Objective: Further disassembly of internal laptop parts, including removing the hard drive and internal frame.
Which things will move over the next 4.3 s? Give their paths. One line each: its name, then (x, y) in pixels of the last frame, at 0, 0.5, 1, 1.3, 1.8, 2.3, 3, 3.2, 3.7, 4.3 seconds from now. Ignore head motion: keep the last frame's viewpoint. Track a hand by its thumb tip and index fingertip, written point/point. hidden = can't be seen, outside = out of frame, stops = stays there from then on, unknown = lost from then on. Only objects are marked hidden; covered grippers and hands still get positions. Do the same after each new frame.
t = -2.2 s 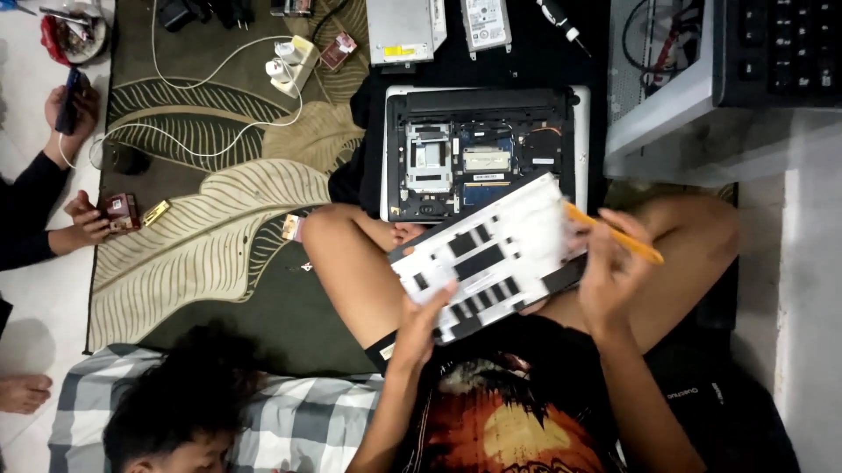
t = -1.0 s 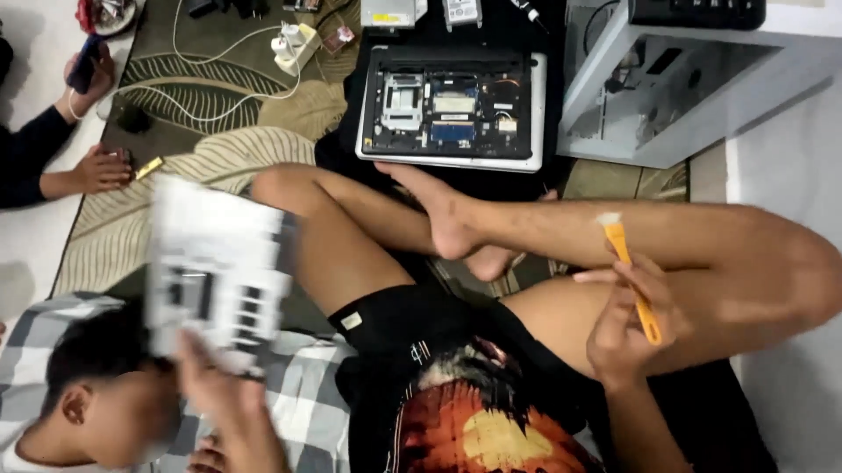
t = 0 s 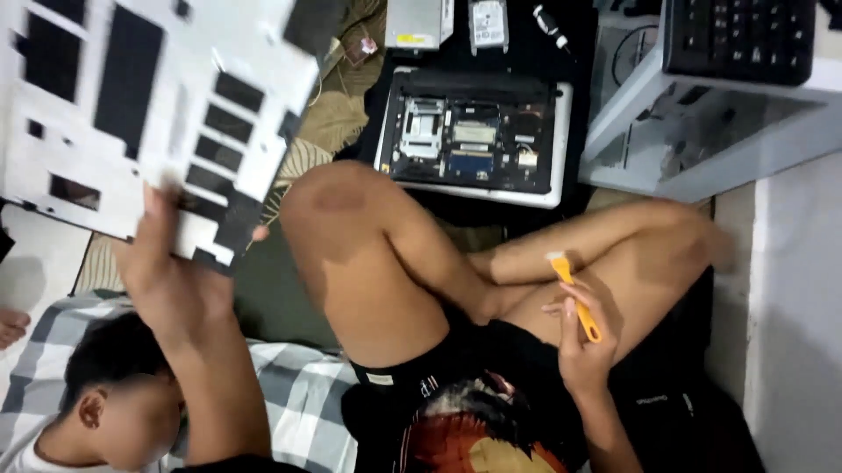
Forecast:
black and silver laptop bottom cover: (151, 112) (377, 145) (466, 192) (467, 192) (472, 207) (348, 222) (355, 242) (350, 233) (414, 235) (477, 215)
small orange-handled brush: (575, 296) (564, 291) (460, 247) (465, 216) (487, 165) (520, 164) (501, 185) (495, 191) (481, 206) (464, 231)
left hand: (148, 200)/(171, 171) (314, 189)/(323, 179) (413, 226)/(414, 226) (441, 246)/(442, 235) (449, 262)/(452, 244) (306, 275)/(287, 249) (311, 279)/(316, 265) (324, 272)/(333, 259) (409, 276)/(400, 273) (448, 271)/(452, 263)
right hand: (564, 307)/(562, 288) (566, 293)/(556, 278) (467, 247)/(462, 243) (476, 212)/(472, 209) (478, 177)/(463, 181) (510, 176)/(493, 166) (378, 93)/(371, 85) (389, 114)/(382, 109) (480, 199)/(465, 206) (464, 214)/(452, 222)

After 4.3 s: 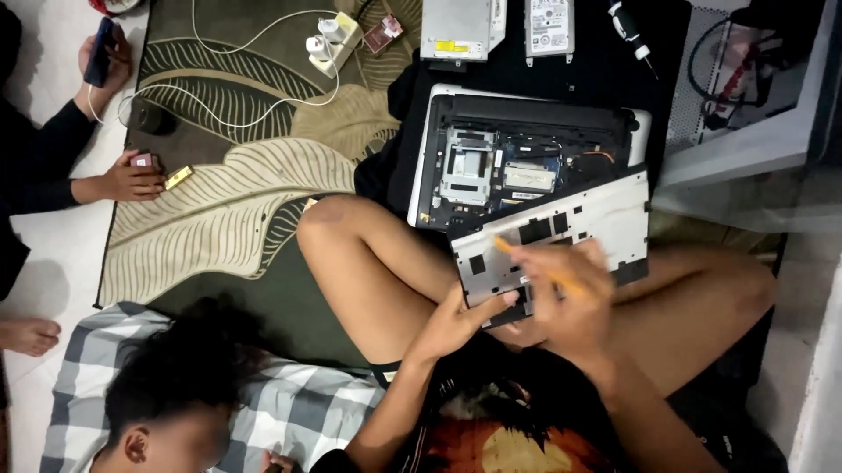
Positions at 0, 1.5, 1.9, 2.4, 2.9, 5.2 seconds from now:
black and silver laptop bottom cover: (553, 243) (466, 199) (564, 218) (532, 241) (514, 252) (483, 267)
small orange-handled brush: (542, 267) (655, 239) (560, 245) (659, 212) (653, 264) (609, 337)
left hand: (518, 305)/(521, 293) (447, 256)/(433, 235) (526, 296)/(524, 271) (492, 295)/(493, 281) (462, 291)/(470, 269) (396, 272)/(460, 280)
right hand: (543, 248)/(528, 255) (666, 223)/(635, 227) (537, 226)/(519, 237) (648, 218)/(630, 203) (650, 271)/(630, 277) (569, 360)/(581, 358)

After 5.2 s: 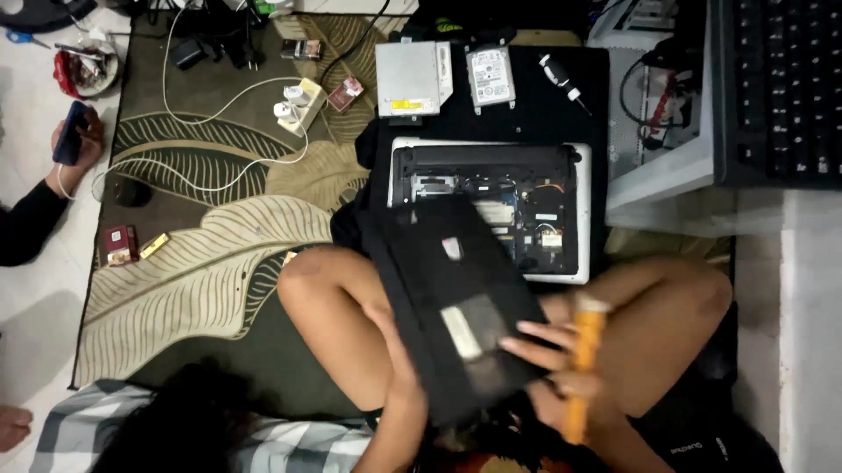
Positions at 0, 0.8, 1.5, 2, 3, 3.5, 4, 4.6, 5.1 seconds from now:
black and silver laptop bottom cover: (458, 309) (487, 295) (478, 300) (504, 287) (465, 273) (475, 267) (486, 259) (498, 264) (460, 285)
small orange-handled brush: (583, 365) (548, 260) (573, 263) (533, 254) (550, 248) (520, 293) (298, 235) (572, 278) (587, 317)
left hand: (376, 322)/(438, 323) (434, 302)/(464, 304) (434, 308)/(447, 302) (486, 314)/(486, 281) (435, 286)/(432, 266) (440, 269)/(436, 260) (447, 277)/(456, 257) (429, 266)/(460, 247) (393, 290)/(420, 260)
right hand: (550, 392)/(559, 388) (537, 263)/(526, 264) (560, 263)/(548, 271) (538, 238)/(518, 244) (545, 241)/(528, 247) (517, 281)/(488, 270) (281, 217)/(260, 160) (567, 289)/(556, 287) (601, 311)/(576, 311)

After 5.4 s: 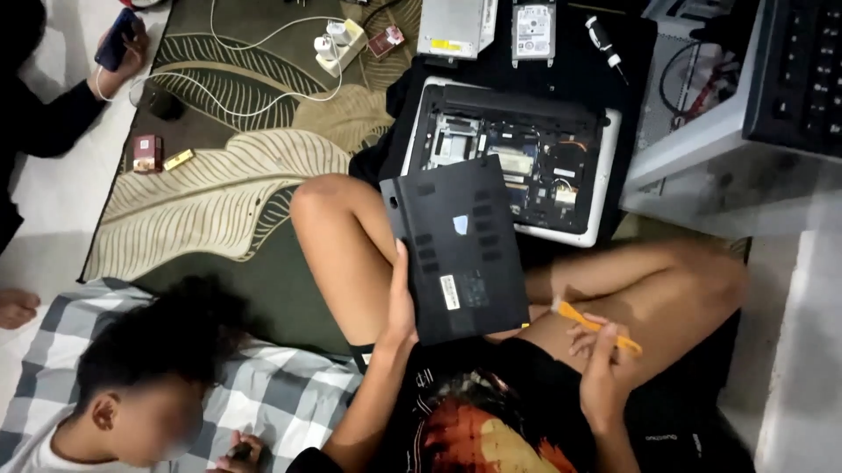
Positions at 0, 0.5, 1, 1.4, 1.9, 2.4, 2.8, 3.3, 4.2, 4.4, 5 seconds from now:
black and silver laptop bottom cover: (455, 250) (455, 268) (467, 269) (485, 263) (496, 253) (541, 149) (534, 149) (539, 154) (542, 151) (541, 145) (547, 156)
small orange-handled brush: (596, 327) (587, 347) (576, 352) (598, 354) (611, 347) (646, 276) (577, 246) (653, 296) hidden hidden (617, 186)
left hand: (401, 249)/(433, 233) (395, 268)/(423, 247) (406, 268)/(434, 248) (427, 259)/(458, 239) (435, 249)/(464, 233) (488, 145)/(504, 142) (479, 145)/(498, 159) (508, 148)/(505, 153) (499, 131)/(522, 140) (503, 137)/(519, 143) (504, 151)/(509, 160)
right hand: (609, 326)/(587, 318) (587, 359)/(576, 338) (581, 364)/(563, 344) (611, 365)/(592, 347) (621, 356)/(603, 339) (642, 284)/(627, 259) (584, 244)/(568, 236) (670, 300)/(639, 282) (518, 315)/(504, 263) (502, 241)/(491, 242) (623, 195)/(605, 180)

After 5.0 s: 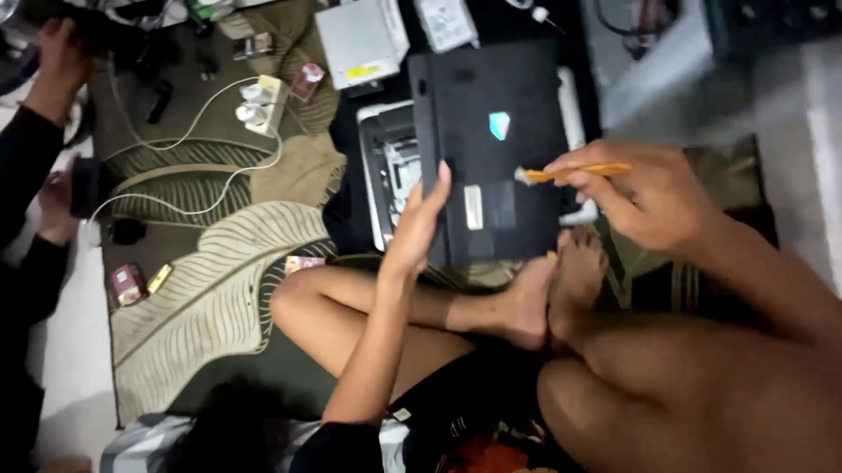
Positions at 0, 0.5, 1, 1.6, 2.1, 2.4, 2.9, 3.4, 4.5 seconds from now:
black and silver laptop bottom cover: (489, 152) (510, 176) (499, 168) (505, 175) (493, 179) (496, 177) (496, 181) (469, 168) (444, 145)
small orange-handled brush: (574, 172) (525, 111) (494, 198) (515, 160) (494, 213) (501, 210) (510, 109) (509, 110) (495, 139)
left hand: (441, 174)/(454, 166) (481, 232)/(477, 179) (477, 228)/(471, 190) (481, 238)/(481, 192) (472, 243)/(470, 184) (479, 241)/(476, 190) (478, 237)/(473, 183) (451, 218)/(440, 173) (406, 182)/(414, 171)
right hand: (584, 179)/(559, 170) (533, 134)/(513, 123) (514, 192)/(496, 193) (533, 168)/(522, 171) (510, 210)/(487, 213) (527, 204)/(516, 216) (497, 118)/(481, 116) (503, 114)/(491, 131) (499, 143)/(482, 143)

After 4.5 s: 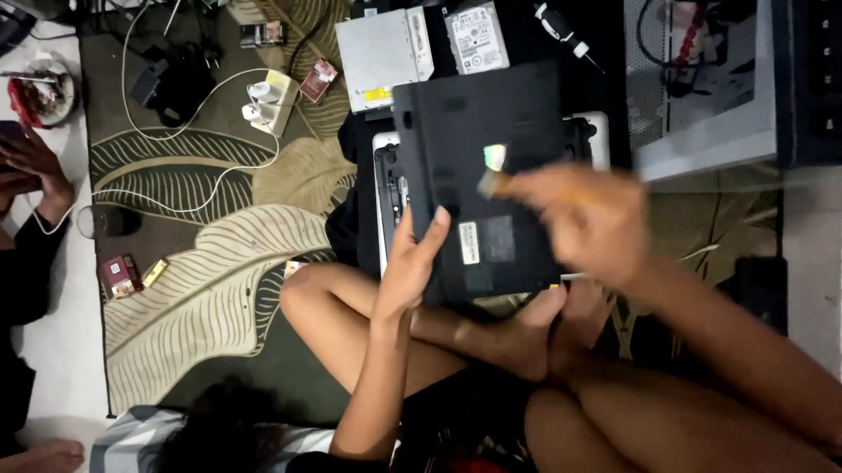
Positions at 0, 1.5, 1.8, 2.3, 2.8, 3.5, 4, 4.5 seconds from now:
black and silver laptop bottom cover: (483, 181) (472, 208) (438, 173) (466, 160) (483, 185) (458, 179) (463, 161) (432, 185)
small orange-handled brush: (542, 192) (598, 123) (575, 200) (626, 213) (571, 203) (499, 289) (618, 177) (505, 288)
left hand: (441, 215)/(448, 201) (407, 235)/(423, 216) (377, 213)/(400, 186) (412, 200)/(429, 175) (407, 218)/(435, 206) (372, 219)/(408, 198) (411, 206)/(419, 170) (429, 266)/(454, 202)
right hand: (544, 196)/(529, 194) (589, 121)/(576, 109) (581, 200)/(558, 191) (623, 215)/(606, 202) (584, 209)/(565, 216) (511, 291)/(497, 293) (611, 203)/(604, 204) (497, 317)/(500, 272)

